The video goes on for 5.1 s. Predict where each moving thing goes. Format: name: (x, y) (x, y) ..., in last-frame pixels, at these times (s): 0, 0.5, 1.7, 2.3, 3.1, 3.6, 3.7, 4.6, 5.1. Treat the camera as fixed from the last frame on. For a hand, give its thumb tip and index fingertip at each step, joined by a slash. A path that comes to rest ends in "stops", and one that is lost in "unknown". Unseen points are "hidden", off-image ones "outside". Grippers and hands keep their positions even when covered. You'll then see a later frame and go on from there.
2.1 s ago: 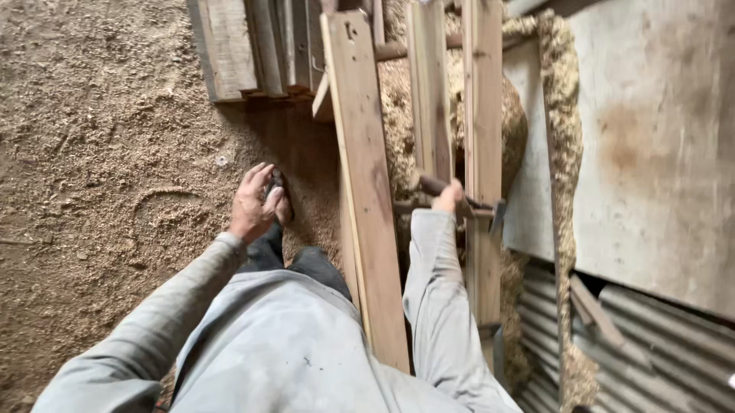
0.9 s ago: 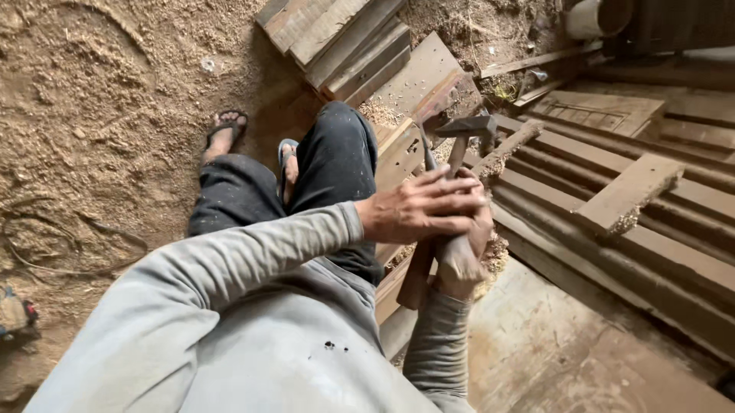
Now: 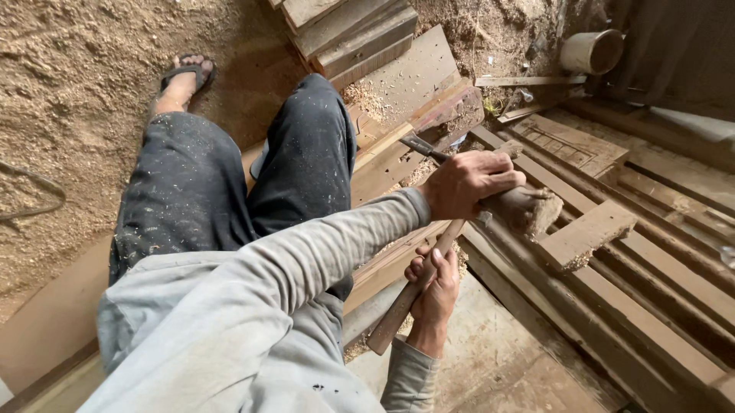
wooden-handled steel hammer: (448, 237) (452, 238) (562, 287) (651, 309) (547, 251) (572, 317) (559, 311) (578, 324) (544, 270)
chisel with a thick, frayed wooden handle: (488, 190) (484, 182) (486, 156) (480, 150) (478, 151) (473, 230) (472, 223) (479, 191) (468, 185)
left hand: (503, 192)/(518, 187) (497, 187)/(519, 176) (493, 186)/(501, 162) (486, 178)/(489, 152) (477, 184)/(484, 160) (489, 229)/(490, 225) (483, 225)/(493, 216) (492, 200)/(495, 196) (484, 194)/(490, 191)
right hand: (436, 253)/(438, 243) (438, 250)/(441, 241) (526, 291)/(543, 282) (592, 311)/(578, 303) (530, 273)/(526, 273) (538, 316)/(522, 315) (528, 312)/(513, 313) (544, 323)/(526, 315) (529, 289)/(508, 298)

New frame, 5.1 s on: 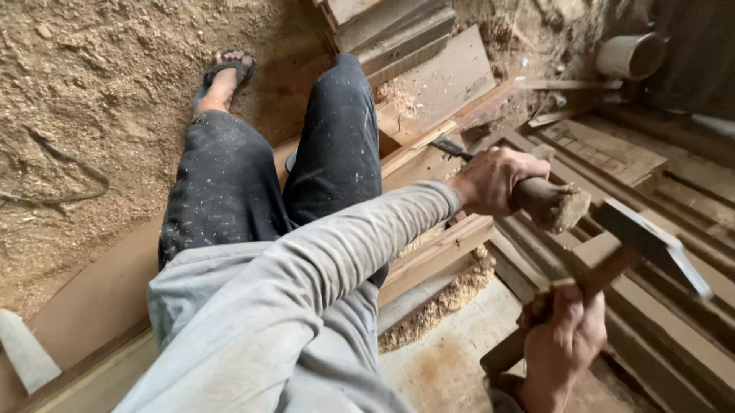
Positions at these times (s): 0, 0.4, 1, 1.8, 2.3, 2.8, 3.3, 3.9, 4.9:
wooden-handled steel hammer: (599, 275) (621, 315) (602, 309) (627, 314) (567, 282) (547, 297) (491, 274) (507, 265) (552, 314)
chisel with a thick, frayed wooden handle: (519, 188) (522, 214) (515, 209) (512, 198) (498, 200) (507, 136) (510, 212) (528, 189) (526, 172)
left hand: (535, 198)/(542, 194) (534, 222)/(555, 206) (532, 221)/(548, 204) (534, 202)/(537, 199) (519, 209)/(538, 205) (516, 148)/(526, 150) (523, 219)/(544, 210) (540, 209)/(567, 189) (531, 191)/(547, 175)
right hand: (583, 294)/(559, 302) (601, 319)/(565, 315) (586, 313)/(557, 311) (586, 302)/(560, 311) (551, 303)/(533, 302) (532, 294)/(513, 295) (484, 276)/(464, 275) (500, 274)/(478, 272) (535, 309)/(508, 301)

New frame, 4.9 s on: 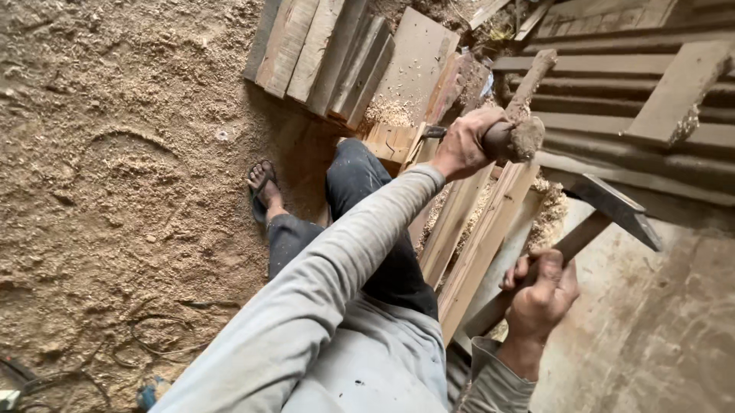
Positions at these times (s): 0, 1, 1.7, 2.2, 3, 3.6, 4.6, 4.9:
wooden-handled steel hammer: (571, 243) (438, 321) (460, 285) (530, 252) (528, 271) (368, 347) (334, 373) (332, 400)
chisel with a thick, frayed wooden handle: (490, 138) (498, 176) (493, 171) (485, 173) (468, 171) (381, 245) outside outside
left hand: (505, 148)/(508, 130) (508, 182)/(513, 165) (517, 176)/(513, 151) (503, 174)/(506, 157) (478, 178)/(483, 160) (394, 254)/(397, 241) outside outside/(380, 412)
right hand: (553, 248)/(532, 251) (432, 328)/(418, 332) (458, 289)/(442, 296) (516, 262)/(493, 268) (496, 267)/(485, 269) (360, 346)/(360, 363) (323, 407)/(350, 394) (320, 404)/(337, 407)

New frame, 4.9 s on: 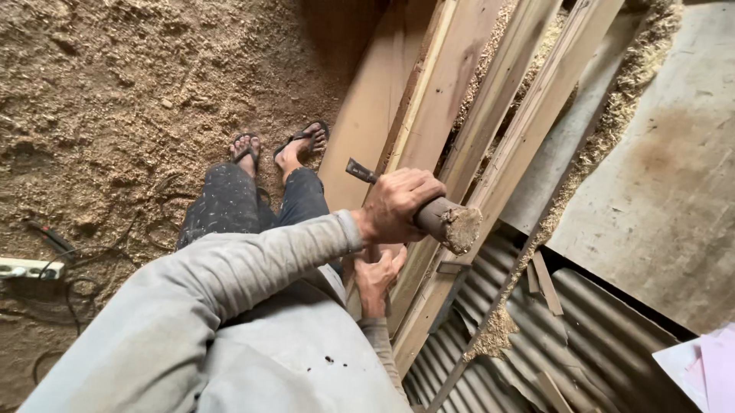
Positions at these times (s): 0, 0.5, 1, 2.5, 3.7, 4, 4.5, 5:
wooden-handled steel hammer: (373, 252) (412, 264) (422, 269) (588, 248) (589, 296) (567, 262) (559, 271) (437, 343)
chisel with a thick, frayed wooden handle: (423, 209) (489, 211) (499, 165) (493, 166) (486, 187) (485, 179) (480, 173) (364, 132)
left hand: (432, 218)/(447, 200) (513, 224)/(523, 202) (513, 171)/(530, 149) (522, 161)/(525, 143) (509, 185)/(512, 169) (509, 170)/(511, 157) (506, 174)/(509, 154) (391, 133)/(370, 133)
right hand: (360, 255)/(379, 260) (396, 257)/(410, 256) (406, 263)/(411, 280) (580, 280)/(559, 282) (561, 304)/(543, 303) (545, 270)/(531, 276) (527, 279)/(513, 288) (432, 345)/(421, 347)

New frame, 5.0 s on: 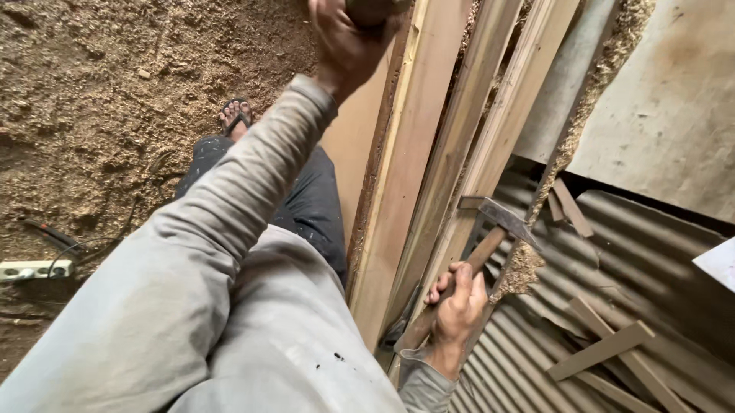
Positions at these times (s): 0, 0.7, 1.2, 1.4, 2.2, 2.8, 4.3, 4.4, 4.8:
wooden-handled steel hammer: (473, 262) (452, 344) (443, 360) (441, 369) outside (479, 409) outside outside outside
chisel with a thick, frayed wooden handle: (370, 9) (446, 337) (439, 306) (441, 300) (429, 308) (423, 308) (424, 328) (423, 326) (419, 315)
left hand: (403, 4)/(377, 10) (460, 354)/(470, 328) (459, 315)/(457, 298) (464, 311)/(463, 292) (447, 314)/(452, 305) (440, 312)/(443, 301) (442, 334)/(440, 325) (443, 332)/(439, 323) (438, 326)/(430, 304)
right hand: (469, 264)/(456, 270) (445, 339)/(433, 340) (437, 369)/(426, 365) (436, 377)/(425, 371) outside (460, 406)/(454, 408) outside outside outside

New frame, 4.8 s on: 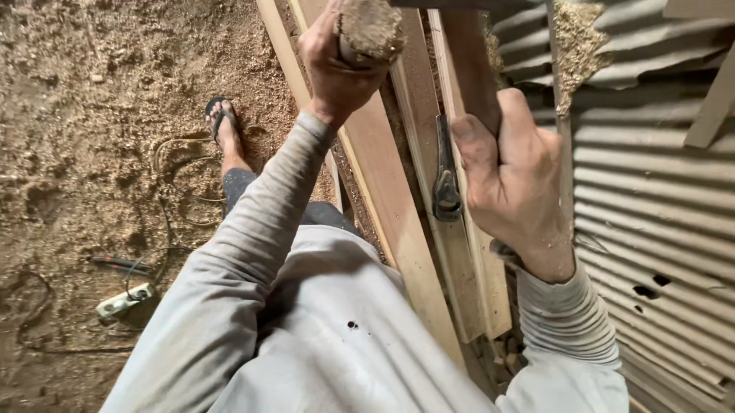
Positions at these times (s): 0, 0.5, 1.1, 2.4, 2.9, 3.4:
wooden-handled steel hammer: (471, 69) (443, 85) (452, 83) (412, 363) outside (351, 410)
chisel with a thick, frayed wooden handle: (363, 37) (326, 28) (323, 21) (466, 286) hidden hidden
left hand: (401, 40)/(362, 2) (356, 40)/(321, 19) (348, 39)/(313, 5) (462, 316)/(487, 294) unknown
right hand: (459, 123)/(476, 128) (449, 116)/(461, 115) (449, 114)/(457, 107) (397, 354)/(390, 354) (318, 407)/(306, 405) (339, 406)/(331, 399)

